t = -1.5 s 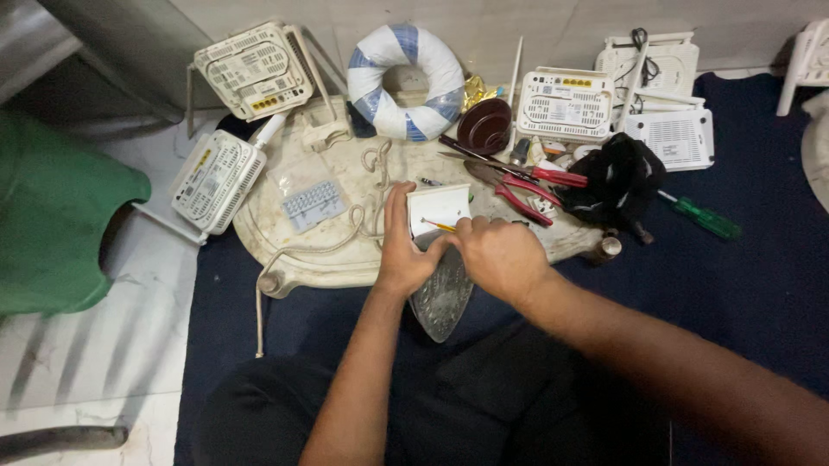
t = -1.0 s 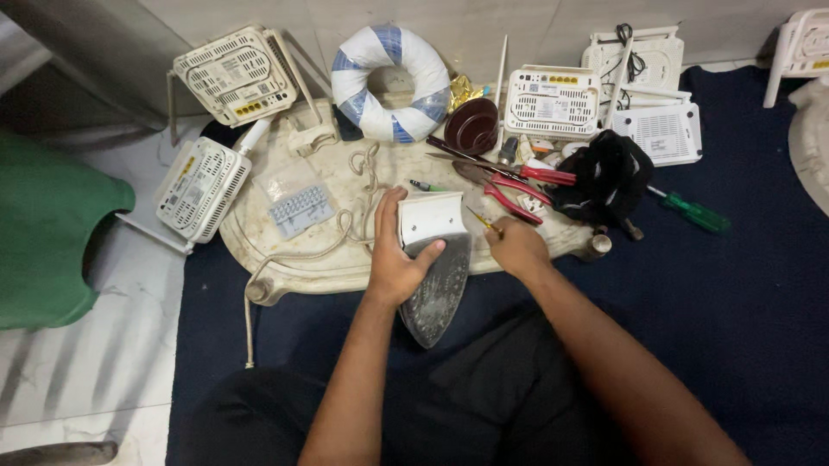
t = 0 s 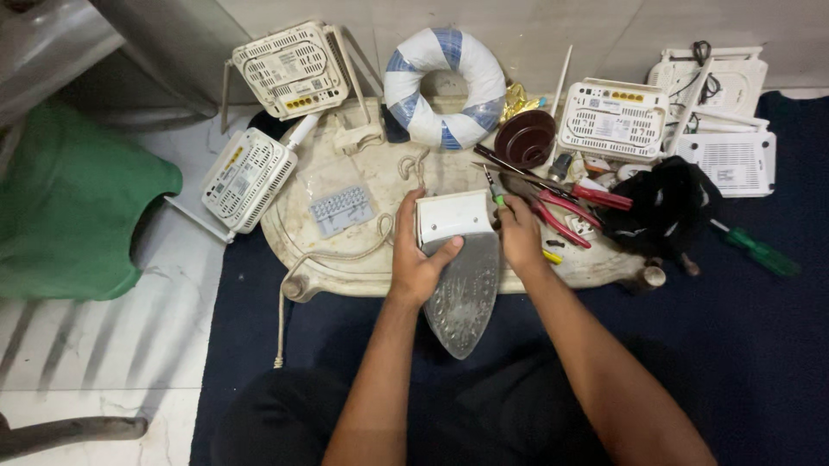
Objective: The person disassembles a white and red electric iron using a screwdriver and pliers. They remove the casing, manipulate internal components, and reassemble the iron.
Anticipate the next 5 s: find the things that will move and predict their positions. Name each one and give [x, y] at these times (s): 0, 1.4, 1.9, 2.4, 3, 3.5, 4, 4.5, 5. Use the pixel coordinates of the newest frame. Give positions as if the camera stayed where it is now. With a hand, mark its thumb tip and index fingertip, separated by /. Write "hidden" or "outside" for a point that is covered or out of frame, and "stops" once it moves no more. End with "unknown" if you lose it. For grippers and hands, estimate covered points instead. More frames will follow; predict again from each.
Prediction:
white and red electric iron: [460, 272] [461, 283] [462, 285] stops
green and grey precision screwdriver: [496, 193] [458, 302] [470, 310] [459, 301] [472, 300] [471, 278] [479, 282] [472, 290] [487, 276]
left hand: [462, 239]/[420, 190] [476, 254]/[432, 200] [476, 259]/[438, 199] [473, 256]/[440, 199] [475, 260]/[445, 203] stops
right hand: [504, 210]/[503, 200] [480, 256]/[484, 242] [479, 260]/[489, 254] [472, 254]/[493, 262] [472, 256]/[490, 257] [478, 256]/[499, 265] [485, 241]/[486, 261] [472, 269]/[496, 266] [481, 255]/[496, 262]

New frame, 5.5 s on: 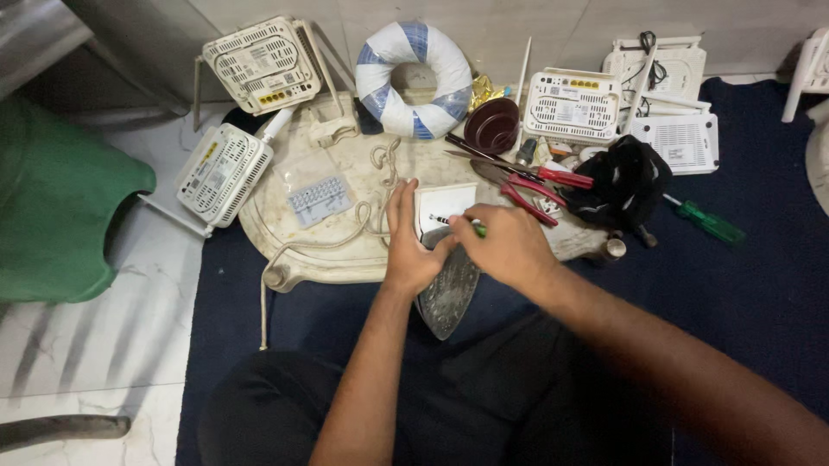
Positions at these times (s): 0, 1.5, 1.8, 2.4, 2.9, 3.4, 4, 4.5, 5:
white and red electric iron: [446, 263] [437, 267] [428, 261] stops
green and grey precision screwdriver: [465, 225] [465, 229] [437, 222] [429, 219] [413, 213] [424, 218] [423, 222] [433, 222] [427, 225]
left hand: [456, 237]/[413, 179] [438, 251]/[425, 187] [421, 236]/[391, 182] [415, 222]/[378, 182] [410, 221]/[374, 184] [420, 227]/[382, 186] stops
right hand: [457, 225]/[470, 227] [460, 235]/[476, 236] [431, 230]/[451, 229] [425, 223]/[432, 224] [442, 237]/[436, 220] [429, 211]/[448, 220] [450, 247]/[441, 221] [431, 234]/[448, 223] [428, 224]/[439, 246]

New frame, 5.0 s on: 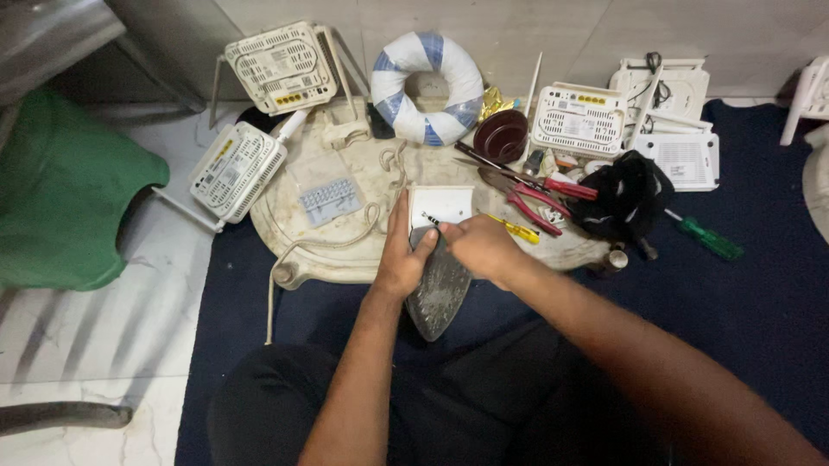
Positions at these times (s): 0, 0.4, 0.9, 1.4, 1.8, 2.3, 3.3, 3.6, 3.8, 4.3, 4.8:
white and red electric iron: [439, 263] [438, 263] [444, 262] [440, 259] [466, 260] [461, 259] [443, 266] [443, 266] [443, 266] [443, 266] [431, 266]
green and grey precision screwdriver: [440, 225] [441, 223] [446, 221] [446, 219] [511, 217] [466, 220] [449, 222] [440, 227] [440, 226] [438, 228] [418, 221]
left hand: [436, 231]/[401, 191] [435, 234]/[404, 192] [440, 230]/[406, 190] [434, 227]/[403, 186] [462, 239]/[440, 193] [445, 216]/[441, 199] [418, 213]/[421, 208] [408, 210]/[411, 205] [410, 211]/[411, 209] [417, 213]/[417, 213] [367, 203]/[372, 198]
right hand: [441, 224]/[452, 246] [465, 241]/[470, 230] [449, 222]/[462, 239] [452, 232]/[469, 227] [497, 215]/[507, 201] [461, 227]/[468, 211] [438, 229]/[450, 216] [429, 230]/[441, 216] [426, 230]/[436, 207] [423, 225]/[432, 216] [407, 217]/[417, 207]

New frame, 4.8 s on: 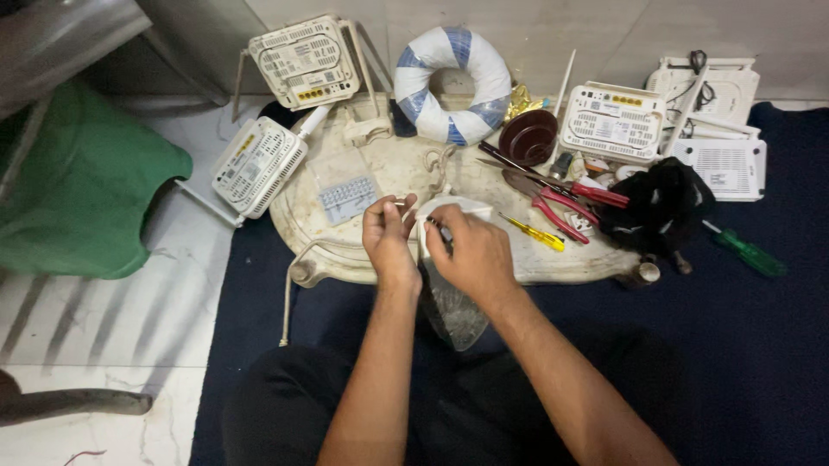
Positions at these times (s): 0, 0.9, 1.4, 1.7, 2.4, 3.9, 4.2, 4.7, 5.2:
white and red electric iron: [455, 278] [478, 218] [495, 232] stops
green and grey precision screwdriver: [442, 232] [449, 169] [367, 197] [365, 199] [360, 195] [373, 193] [408, 214] [466, 258] [471, 265]
left hand: [389, 208]/[394, 203] [388, 190]/[389, 185] [335, 198]/[334, 194] [337, 199]/[338, 194] [335, 202]/[342, 194] [353, 183]/[354, 182] [384, 202]/[386, 201] [437, 243]/[438, 240] [441, 248]/[439, 241]
right hand: [431, 227]/[442, 217] [447, 163]/[448, 155] [360, 198]/[363, 196] [357, 200]/[358, 197] [353, 196]/[355, 192] [367, 188]/[363, 183] [400, 215]/[397, 201] [450, 256]/[450, 243] [458, 264]/[452, 246]

